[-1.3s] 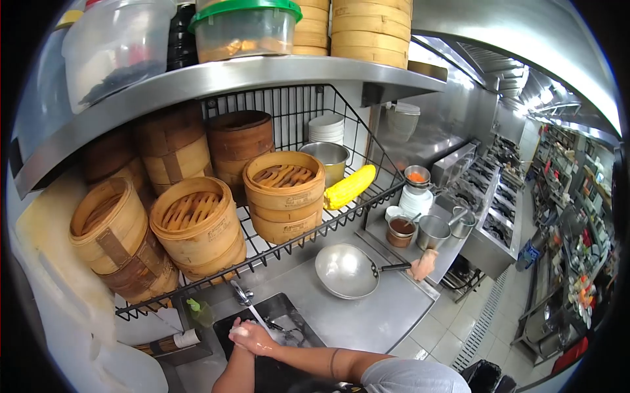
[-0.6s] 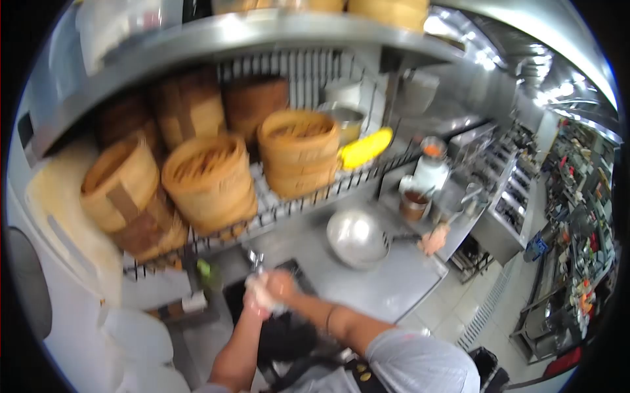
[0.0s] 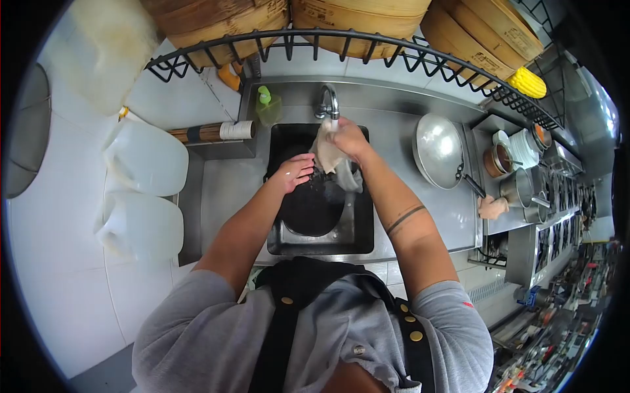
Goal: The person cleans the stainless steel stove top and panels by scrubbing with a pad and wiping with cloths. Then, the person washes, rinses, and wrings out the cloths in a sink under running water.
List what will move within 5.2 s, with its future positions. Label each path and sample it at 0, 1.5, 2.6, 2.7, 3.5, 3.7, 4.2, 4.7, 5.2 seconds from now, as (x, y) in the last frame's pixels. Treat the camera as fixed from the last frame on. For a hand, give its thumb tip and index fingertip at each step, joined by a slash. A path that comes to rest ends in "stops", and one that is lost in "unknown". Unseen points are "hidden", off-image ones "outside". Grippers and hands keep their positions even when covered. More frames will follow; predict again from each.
cream cloth: (326, 149) (322, 150) hidden hidden (324, 146) (323, 150) (331, 152) (327, 161) (335, 164)
grey-white cloth: (348, 177) hidden hidden hidden (309, 126) (313, 128) (325, 133) (323, 138) (321, 143)
left hand: (310, 161)/(313, 156) (296, 142)/(314, 148) (344, 198)/(345, 197) (342, 198)/(341, 197) (317, 126)/(315, 123) (319, 120)/(321, 122) (323, 152)/(326, 133) (325, 131)/(327, 133) (324, 141)/(325, 137)
right hand: (327, 137)/(325, 128) (316, 141)/(319, 133) (313, 164)/(308, 162) (312, 168)/(308, 165) (327, 143)/(329, 130) (329, 143)/(327, 136) (332, 135)/(328, 126) (323, 145)/(323, 137) (331, 139)/(327, 131)

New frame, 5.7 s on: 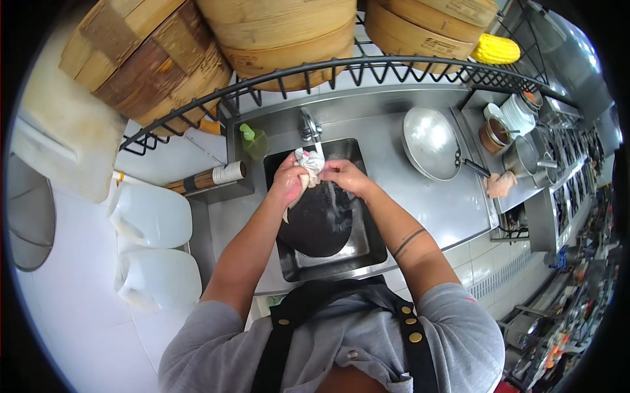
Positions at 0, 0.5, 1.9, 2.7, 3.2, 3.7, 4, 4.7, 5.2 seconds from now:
cream cloth: (305, 181) (319, 195) (310, 186) (305, 180) (310, 188) (303, 171) (307, 176) (316, 185) (322, 192)
grey-white cloth: (310, 161) (322, 170) (315, 164) (307, 160) (307, 165) (312, 158) (289, 167) (291, 170) (311, 176)
left hand: (305, 171)/(308, 152) (306, 177)/(303, 168) (306, 152)/(304, 146) (298, 156)/(302, 145) (306, 156)/(319, 158) (298, 152)/(309, 155) (292, 153)/(307, 151) (295, 156)/(314, 155) (299, 185)/(306, 184)
right hand: (321, 174)/(317, 168) (331, 143)/(329, 148) (328, 170)/(327, 163) (330, 167)/(312, 167) (305, 161)/(315, 164) (314, 162)/(320, 160) (286, 169)/(295, 165) (282, 176)/(290, 173) (316, 168)/(319, 158)

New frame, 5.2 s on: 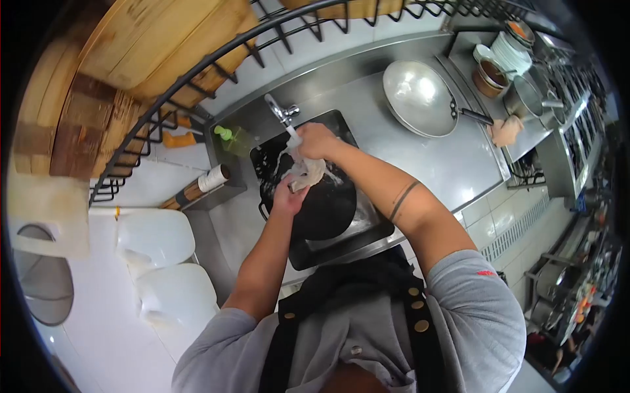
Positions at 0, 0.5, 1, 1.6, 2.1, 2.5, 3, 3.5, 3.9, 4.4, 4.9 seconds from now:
cream cloth: (312, 174) (312, 177) (313, 173) (307, 169) (301, 163) hidden hidden hidden hidden hidden hidden
grey-white cloth: (296, 160) (303, 161) (295, 153) (306, 138) (297, 148) (290, 170) (306, 169) (291, 185) (301, 202) (314, 225) (327, 247)
left hand: (289, 172)/(296, 168) (301, 182)/(298, 181) (315, 178)/(290, 167) (301, 152)/(292, 142) (292, 159)/(286, 146) (265, 155)/(293, 151) (313, 163)/(303, 167) (342, 215)/(343, 211) (349, 213)/(350, 203) (352, 218)/(351, 212) (319, 233)/(314, 244)
right hand: (296, 152)/(298, 141) (288, 147)/(294, 141) (294, 151)/(294, 143) (315, 128)/(325, 118) (316, 124)/(297, 126) (279, 188)/(279, 171) (301, 125)/(291, 126) (284, 199)/(287, 198) (301, 209)/(301, 206) (301, 221)/(301, 216) (301, 119)/(297, 113)

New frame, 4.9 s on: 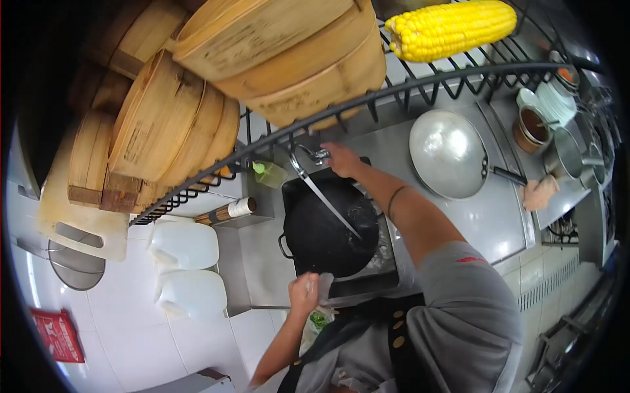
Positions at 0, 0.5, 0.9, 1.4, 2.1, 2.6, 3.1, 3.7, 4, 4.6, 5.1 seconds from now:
cream cloth: hidden hidden (343, 222) (300, 304) hidden hidden hidden hidden hidden hidden hidden
grey-white cloth: (324, 289) (315, 279) (318, 240) (287, 276) (288, 246) hidden hidden (544, 338) (569, 323) hidden hidden
left hand: (319, 276)/(315, 284) (259, 279)/(274, 285) (282, 243)/(285, 238) (258, 259)/(267, 234) (341, 270)/(346, 262) (380, 284)/(386, 274) (474, 336)/(478, 330) (544, 341)/(558, 324) (575, 316)/(577, 301) unknown
right hand: (328, 164)/(326, 158) (326, 166)/(329, 166) (329, 223)/(313, 217) (270, 299)/(285, 290) (295, 254)/(293, 251) (328, 274)/(327, 265) (444, 295)/(448, 287) (534, 352)/(543, 337) (567, 336)/(564, 331) unknown

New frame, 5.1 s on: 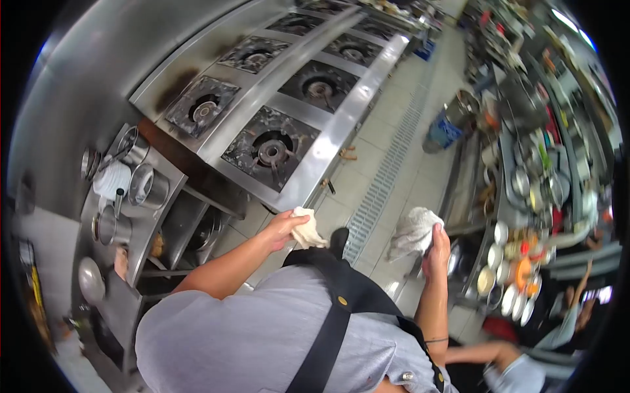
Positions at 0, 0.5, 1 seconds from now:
cream cloth: (306, 229) (350, 112) (322, 63)
grey-white cloth: (414, 233) (466, 184) (438, 90)
left hand: (310, 218)/(312, 213) (340, 106)/(337, 104) (312, 56)/(309, 56)
right hand: (437, 225)/(425, 219) (483, 181)/(476, 175) (448, 81)/(440, 81)

